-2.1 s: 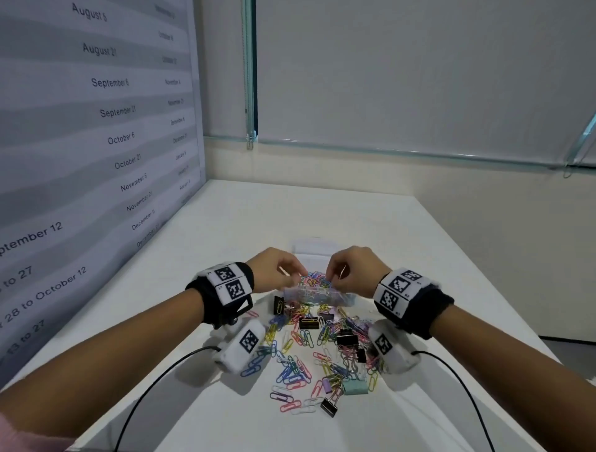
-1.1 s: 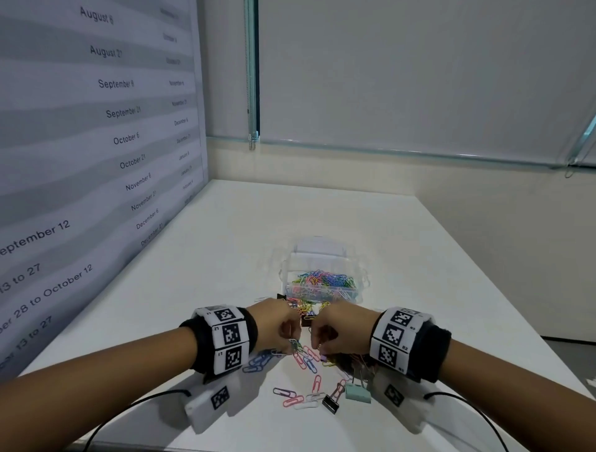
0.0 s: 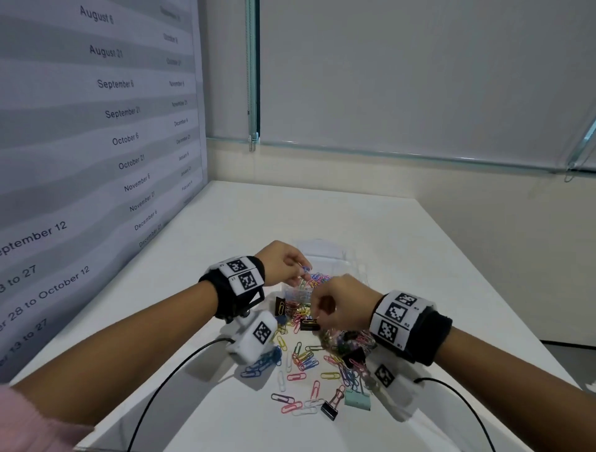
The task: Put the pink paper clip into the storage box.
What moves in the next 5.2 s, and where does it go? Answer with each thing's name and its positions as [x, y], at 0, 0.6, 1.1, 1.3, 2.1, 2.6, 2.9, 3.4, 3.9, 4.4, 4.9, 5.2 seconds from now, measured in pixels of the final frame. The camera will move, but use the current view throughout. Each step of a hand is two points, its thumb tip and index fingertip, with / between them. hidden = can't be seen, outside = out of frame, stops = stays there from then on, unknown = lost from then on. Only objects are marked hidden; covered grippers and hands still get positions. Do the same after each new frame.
left hand: [299, 270]/[305, 269] [298, 280]/[309, 277] [265, 367]/[286, 334] [272, 351]/[287, 338] [307, 263]/[311, 258] [290, 307]/[298, 303] [277, 365]/[292, 327] [270, 370]/[285, 332] [292, 404]/[296, 339] [284, 345]/[293, 347] [301, 282]/[313, 277] [311, 255]/[322, 254]
right hand: [319, 315]/[312, 317] [343, 261]/[336, 262] [318, 380]/[294, 341] [306, 370]/[297, 353] [326, 264]/[327, 266] [316, 353]/[307, 336] [314, 366]/[299, 347] [302, 396]/[288, 354] [308, 374]/[307, 342] [315, 357]/[312, 354] [335, 270]/[333, 272] [332, 276]/[329, 272]

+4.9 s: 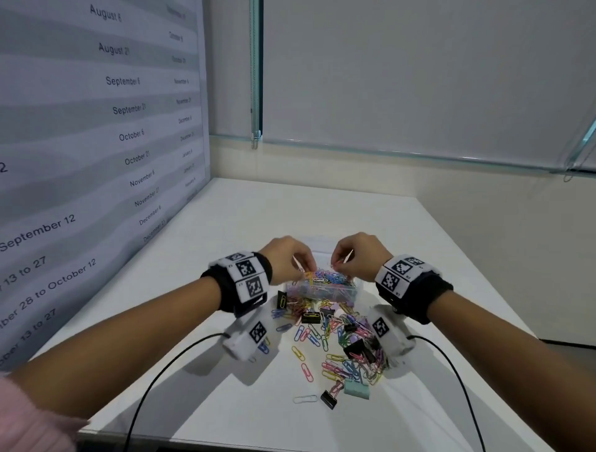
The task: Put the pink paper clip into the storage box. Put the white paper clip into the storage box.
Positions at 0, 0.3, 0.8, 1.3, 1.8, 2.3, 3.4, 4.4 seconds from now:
left hand: [303, 276]/[315, 271] [313, 250]/[323, 249] [281, 314]/[291, 308] [276, 347]/[283, 333] [279, 360]/[296, 337] [277, 355]/[283, 348] [308, 273]/[317, 270] [248, 336]/[245, 329]
right hand: [336, 265]/[334, 267] [333, 270]/[330, 267] [335, 326]/[323, 324] [316, 323]/[314, 320] [313, 353]/[301, 334] [303, 374]/[302, 362] [323, 304]/[320, 299] [284, 328]/[281, 325]

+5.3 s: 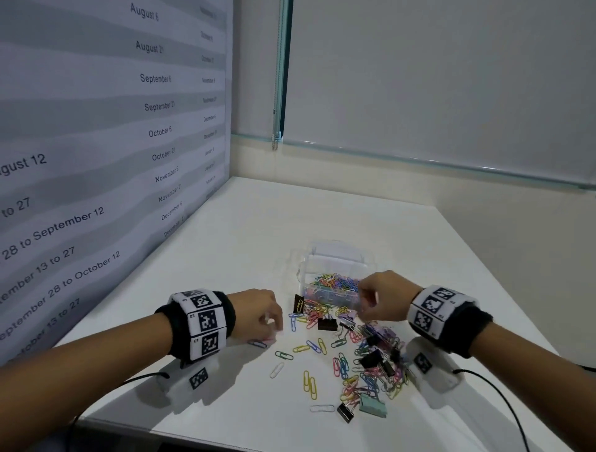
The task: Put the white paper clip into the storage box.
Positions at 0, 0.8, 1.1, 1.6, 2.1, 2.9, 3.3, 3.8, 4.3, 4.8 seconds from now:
mint green binder clip: [372, 406] [372, 406] [372, 406] [372, 406] [372, 406] [372, 406] [372, 406] [372, 406] [377, 422] [342, 351]
large black binder clip: [371, 360] [371, 360] [371, 360] [371, 360] [371, 360] [371, 360] [371, 360] [374, 362] [377, 362] [399, 322]
left hand: [276, 329]/[283, 328] [294, 335]/[307, 327] [292, 342]/[305, 338] [290, 358]/[297, 343] [297, 370]/[296, 349] [300, 338]/[304, 337] [330, 268]/[333, 270] [353, 313]/[354, 311] [359, 420]/[375, 398] [342, 358]/[332, 336]
right hand: [364, 314]/[368, 309] [333, 352]/[323, 344] [327, 368]/[309, 354] [320, 372]/[313, 351] [305, 381]/[304, 353] [355, 268]/[350, 269] [359, 322]/[350, 308] [366, 370]/[358, 363] [372, 364]/[365, 346] [386, 330]/[390, 318]

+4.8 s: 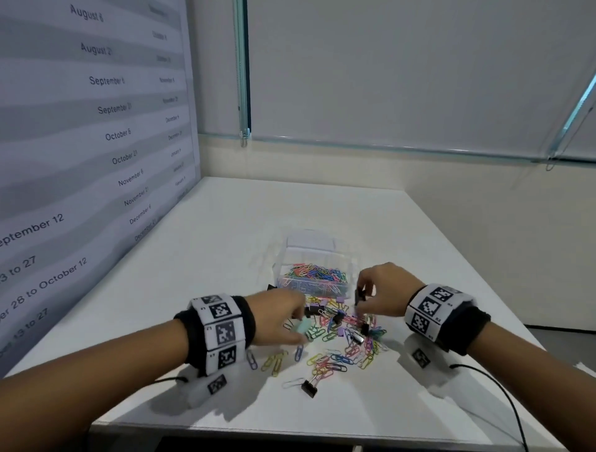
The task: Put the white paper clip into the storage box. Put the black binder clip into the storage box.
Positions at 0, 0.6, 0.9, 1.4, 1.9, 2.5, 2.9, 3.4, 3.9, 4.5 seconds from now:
mint green binder clip: [303, 325] [237, 293] stops
black binder clip: [271, 288] [271, 288] [271, 292] [265, 293] [255, 276] [250, 280] stops
large black binder clip: [359, 295] [384, 305] stops
left hand: [312, 336]/[303, 317] [244, 304]/[231, 290] [270, 298]/[271, 282] [268, 309]/[267, 291] [255, 274]/[253, 265] [265, 314]/[283, 301] [271, 334]/[279, 323] [289, 367]/[297, 332] [296, 358]/[299, 333] [296, 342]/[305, 335]
right hand: [354, 307]/[358, 295] [327, 348]/[316, 337] [310, 394]/[294, 383] [352, 301]/[349, 293] [366, 302]/[366, 297] [341, 355]/[323, 348] [328, 354]/[313, 338] [319, 356]/[304, 343] [306, 367]/[301, 350] [329, 258]/[323, 254]

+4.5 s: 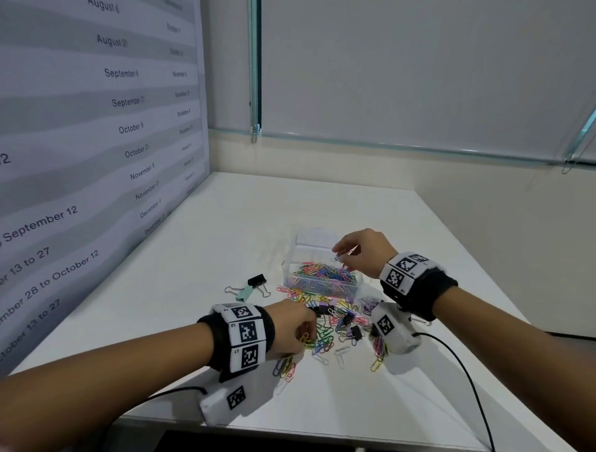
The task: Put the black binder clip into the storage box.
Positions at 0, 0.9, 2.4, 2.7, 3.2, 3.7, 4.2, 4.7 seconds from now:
black binder clip: [311, 312] [311, 312] [311, 312] [311, 312] [311, 312] [311, 312] [310, 315] [304, 280]
left hand: [306, 341]/[314, 335] [312, 248]/[318, 247] [309, 359]/[308, 340] [303, 346]/[310, 336] [313, 270]/[321, 264] [315, 295]/[319, 291] [314, 322]/[316, 309] [312, 282]/[303, 278]
right hand: [340, 257]/[334, 253] [320, 349]/[309, 335] [319, 368]/[317, 354] [330, 353]/[326, 348] [341, 264]/[336, 261] [337, 304]/[320, 300] [335, 317]/[327, 310] [331, 318]/[329, 310]

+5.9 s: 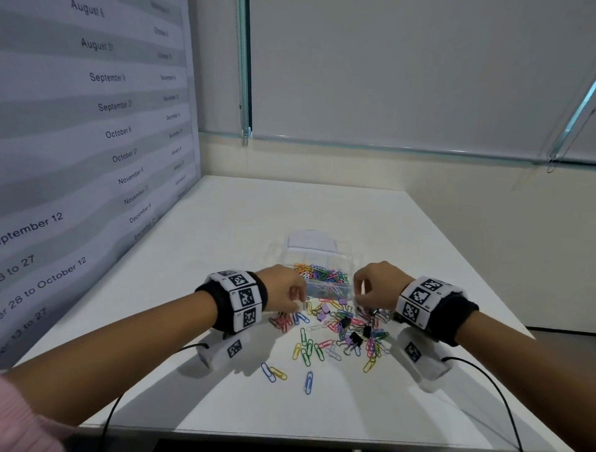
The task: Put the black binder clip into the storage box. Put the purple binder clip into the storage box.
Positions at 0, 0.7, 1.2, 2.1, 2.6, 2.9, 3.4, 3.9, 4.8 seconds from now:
left hand: [301, 304]/[303, 300] [321, 319]/[313, 315] [302, 272]/[301, 275] [280, 298]/[287, 292] [297, 324]/[301, 315] [291, 343]/[289, 301] [287, 375]/[292, 333] [293, 299]/[295, 301] [304, 266]/[314, 268]
right hand: [353, 296]/[357, 297] [332, 313]/[335, 307] [379, 275]/[387, 274] [322, 321]/[328, 320] [311, 306]/[304, 300] [317, 330]/[301, 327] [307, 366]/[300, 337] [323, 293]/[324, 294] [322, 297]/[316, 286]

